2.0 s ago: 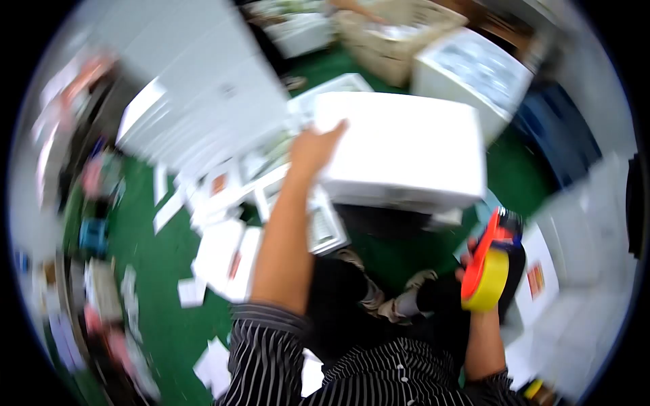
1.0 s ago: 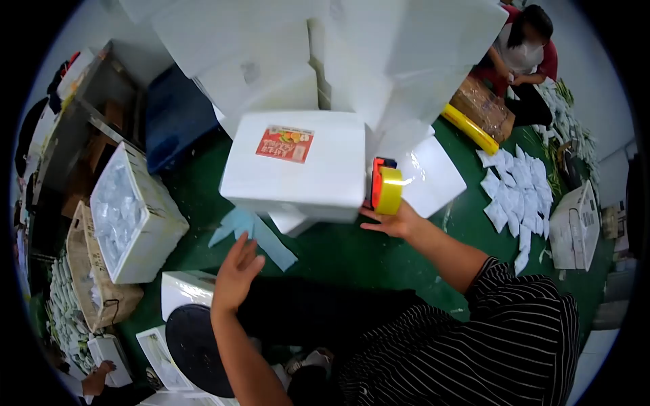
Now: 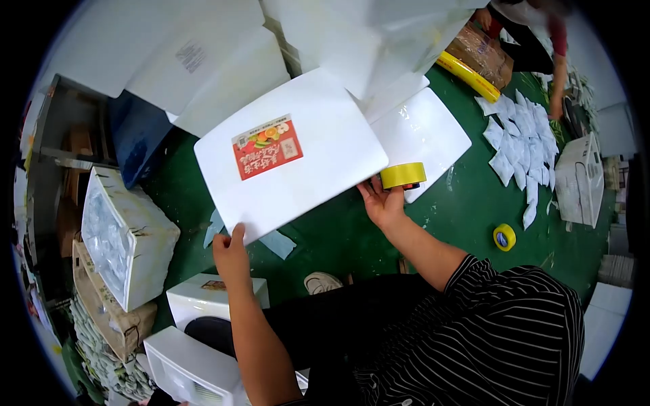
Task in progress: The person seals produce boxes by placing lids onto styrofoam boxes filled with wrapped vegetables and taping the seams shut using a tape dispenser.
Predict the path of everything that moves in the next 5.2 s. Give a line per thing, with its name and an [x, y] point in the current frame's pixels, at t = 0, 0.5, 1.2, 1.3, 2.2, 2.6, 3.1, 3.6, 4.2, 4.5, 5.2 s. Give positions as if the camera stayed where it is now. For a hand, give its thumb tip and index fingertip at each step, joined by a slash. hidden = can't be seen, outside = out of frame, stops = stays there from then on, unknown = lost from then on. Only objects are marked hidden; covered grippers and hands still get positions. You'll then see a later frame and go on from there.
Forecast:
orange and blue tape dispenser with yellow tape: [403, 177] [356, 189] [330, 203] [341, 221] [250, 340] [239, 281] [218, 288] [247, 331] [259, 326] [253, 332] [212, 340]
sealed foam box with red label: [289, 154] [272, 144] [258, 135] [255, 141] stops
white foam box of wrapped vegetables: hidden hidden hidden hidden [204, 378] [222, 373] stops
white foam lid with red label: hidden hidden hidden hidden hidden hidden [361, 379] outside [210, 404] outside [193, 398]
left hand: [237, 226]/[235, 246] [238, 210]/[230, 210] [217, 212]/[210, 211] [211, 217]/[204, 216] [244, 395]/[233, 403] outside [379, 383]/[395, 385] outside outside outside [205, 387]/[185, 385]
right hand: [395, 171]/[380, 168] [354, 182]/[336, 187] [326, 210]/[317, 209] [333, 229]/[326, 221] [237, 344]/[231, 326] [235, 290]/[228, 279] [229, 293]/[222, 285] [237, 342]/[233, 329] [247, 343]/[242, 328] [247, 339]/[240, 338] [218, 344]/[208, 327]

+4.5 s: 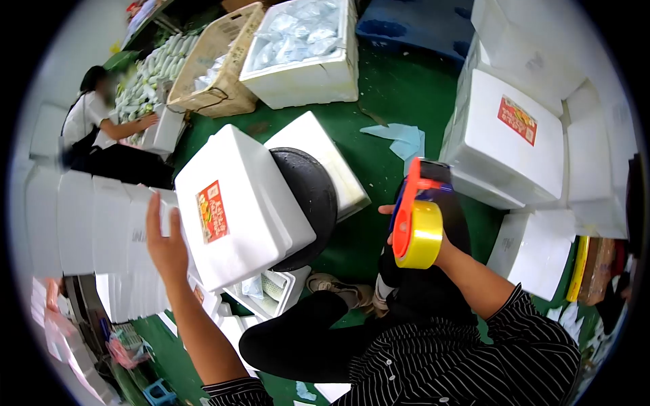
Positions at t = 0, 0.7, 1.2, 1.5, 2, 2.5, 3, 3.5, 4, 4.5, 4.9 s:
orange and blue tape dispenser with yellow tape: [417, 220] [324, 181] [264, 137] [274, 151] [314, 232] [333, 279] [338, 248] [367, 240] [375, 282] [333, 171] [393, 274]
white foam box of wrapped vegetables: [259, 208] [257, 210] [255, 207] [258, 214] [259, 197] [269, 203] [266, 224] [281, 223] [303, 213] [301, 225] [314, 204]
white foam lid with red label: [218, 208] [232, 189] [226, 182] [237, 183] [248, 189] [255, 196] [260, 212] [271, 214] [301, 206] [296, 194] [304, 196]
left hand: [173, 211]/[160, 194] [247, 196]/[230, 171] [249, 201]/[233, 172] [252, 199]/[235, 170] [268, 217]/[254, 192] [270, 219]/[252, 192] [265, 253]/[256, 217] [292, 249]/[281, 220] [303, 206]/[288, 181] [291, 210]/[286, 183] [315, 215]/[300, 187]
right hand: [407, 218]/[389, 210] [330, 188]/[332, 169] [268, 132]/[262, 115] [278, 151]/[272, 135] [326, 231]/[312, 206] [348, 284]/[333, 254] [353, 255]/[342, 223] [381, 251]/[374, 216] [388, 290]/[378, 258] [344, 173]/[337, 146] [406, 279]/[397, 246]

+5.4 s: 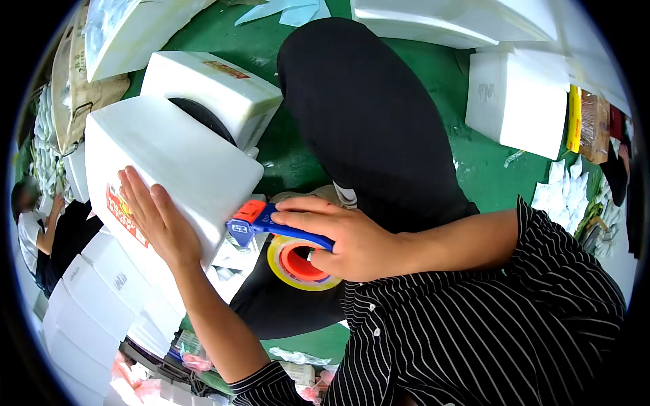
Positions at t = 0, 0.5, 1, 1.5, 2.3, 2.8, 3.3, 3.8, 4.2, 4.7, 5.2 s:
orange and blue tape dispenser with yellow tape: [292, 249] [169, 107] [297, 267] [302, 268] [224, 182] [182, 125] [225, 161] [268, 281] [209, 250] [101, 177] [109, 116]
white foam box of wrapped vegetables: [178, 167] [161, 183] [163, 154] [145, 210] [86, 253] [94, 280] [105, 261] [107, 239] [88, 275] [117, 218] [126, 211]
white foam lid with red label: [130, 203] [105, 207] [112, 195] [126, 217] [122, 290] [141, 324] [132, 284] [152, 284] [86, 263] [105, 266] [118, 268]
left hand: [152, 184]/[129, 166] [138, 177]/[123, 148] [126, 158]/[116, 134] [155, 253]/[142, 259] [144, 315]/[127, 285] [91, 321]/[64, 285] [74, 257]/[51, 212] [105, 306]/[91, 293] [102, 298]/[95, 297] [127, 275]/[127, 254] [113, 282]/[112, 259]
right hand: [314, 251]/[281, 213] [184, 116]/[168, 78] [316, 264]/[276, 235] [296, 254]/[264, 235] [120, 116]/[119, 115] [189, 127]/[181, 81] [240, 158]/[190, 138] [262, 268]/[229, 254] [205, 248]/[187, 245] [113, 185]/[109, 191] [109, 127]/[104, 132]

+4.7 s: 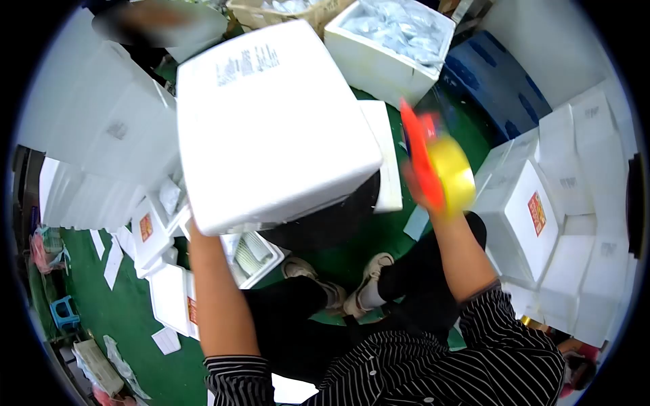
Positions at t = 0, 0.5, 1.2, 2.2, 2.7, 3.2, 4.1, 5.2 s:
orange and blue tape dispenser with yellow tape: [437, 164] [385, 106] [403, 231] [340, 268] [485, 305] [585, 314] [484, 302] [406, 284]
white foam box of wrapped vegetables: [274, 127] [318, 151] [353, 163] [317, 164] [441, 186] [556, 218] [543, 213] [543, 213]
white foam lid with red label: [298, 147] [243, 152] [417, 165] hidden hidden [582, 219] [577, 211] [577, 211]
white foam box of wrapped vegetables: [231, 106] [231, 106] [231, 106] [231, 106] [231, 106] [231, 106] [231, 106] [245, 78]
left hand: [197, 157]/[220, 149] [230, 148]/[236, 133] [369, 194]/[377, 144] [251, 162]/[227, 129] unknown
right hand: [426, 173]/[397, 155] [377, 108]/[361, 97] [415, 232]/[400, 198] [352, 274]/[333, 245] unknown

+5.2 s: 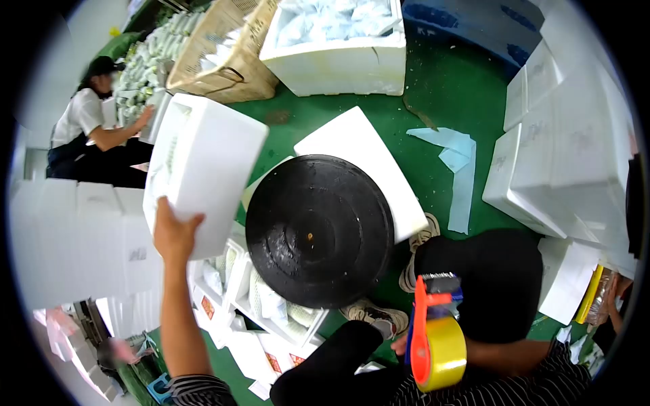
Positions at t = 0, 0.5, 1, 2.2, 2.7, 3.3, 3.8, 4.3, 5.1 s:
orange and blue tape dispenser with yellow tape: [436, 335] [475, 334] [418, 338] [411, 213] [406, 220] [387, 214] [375, 238] [400, 207] [394, 276]
white foam box of wrapped vegetables: [201, 173] [276, 275] [269, 281] [274, 248] [271, 254] [318, 225] [297, 223] [297, 227] [281, 220]
white foam lid with red label: hidden [298, 377] [298, 377] [309, 374] [296, 375] [230, 276] [250, 229] [251, 221] [251, 215]
left hand: [201, 216]/[172, 195] [332, 361]/[305, 362] [381, 342]/[376, 339] [340, 357]/[324, 354] [337, 383]/[317, 382] [303, 356]/[287, 354] [245, 279]/[207, 265] [296, 270]/[274, 224] [299, 265]/[273, 220]
right hand: [417, 350]/[401, 340] [461, 343]/[439, 336] [414, 342]/[417, 347] [396, 230]/[379, 212] [390, 235]/[374, 216] [375, 230]/[355, 220] [366, 254]/[353, 239] [408, 220]/[408, 187] [408, 274]/[378, 237]

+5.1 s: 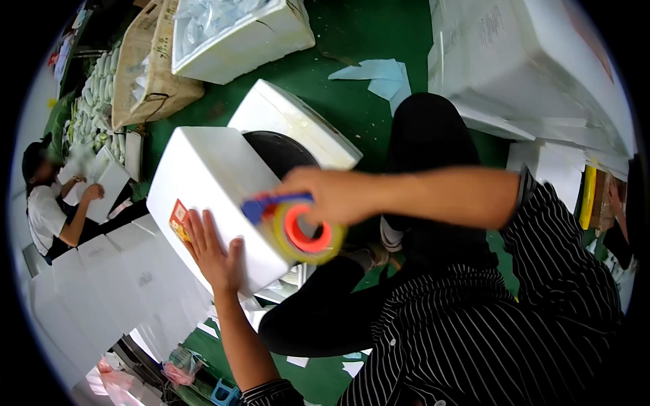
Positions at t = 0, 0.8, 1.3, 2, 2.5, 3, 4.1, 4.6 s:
orange and blue tape dispenser with yellow tape: [300, 225] [385, 277] [392, 315] [268, 121] [237, 119] [286, 161] [308, 206] [223, 137]
white foam box of wrapped vegetables: [229, 203] [283, 219] [293, 198] [254, 221] [199, 221] [251, 229] [193, 237] [218, 229]
white foam lid with red label: [188, 213] [237, 235] [230, 206] [242, 221] [242, 272] [282, 255] hidden [188, 267]
left hand: [238, 238]/[205, 210] [256, 194]/[238, 172] [264, 185]/[241, 158] [202, 279]/[213, 253] [194, 319]/[193, 282] [201, 274]/[182, 197] [180, 308]/[175, 286] [189, 268]/[180, 249]
right hand: [310, 221]/[275, 196] [407, 281]/[382, 248] [407, 312]/[379, 291] [289, 133]/[268, 130] [240, 114]/[217, 118] [303, 151]/[282, 123] [304, 204]/[267, 194] [227, 136]/[209, 138]

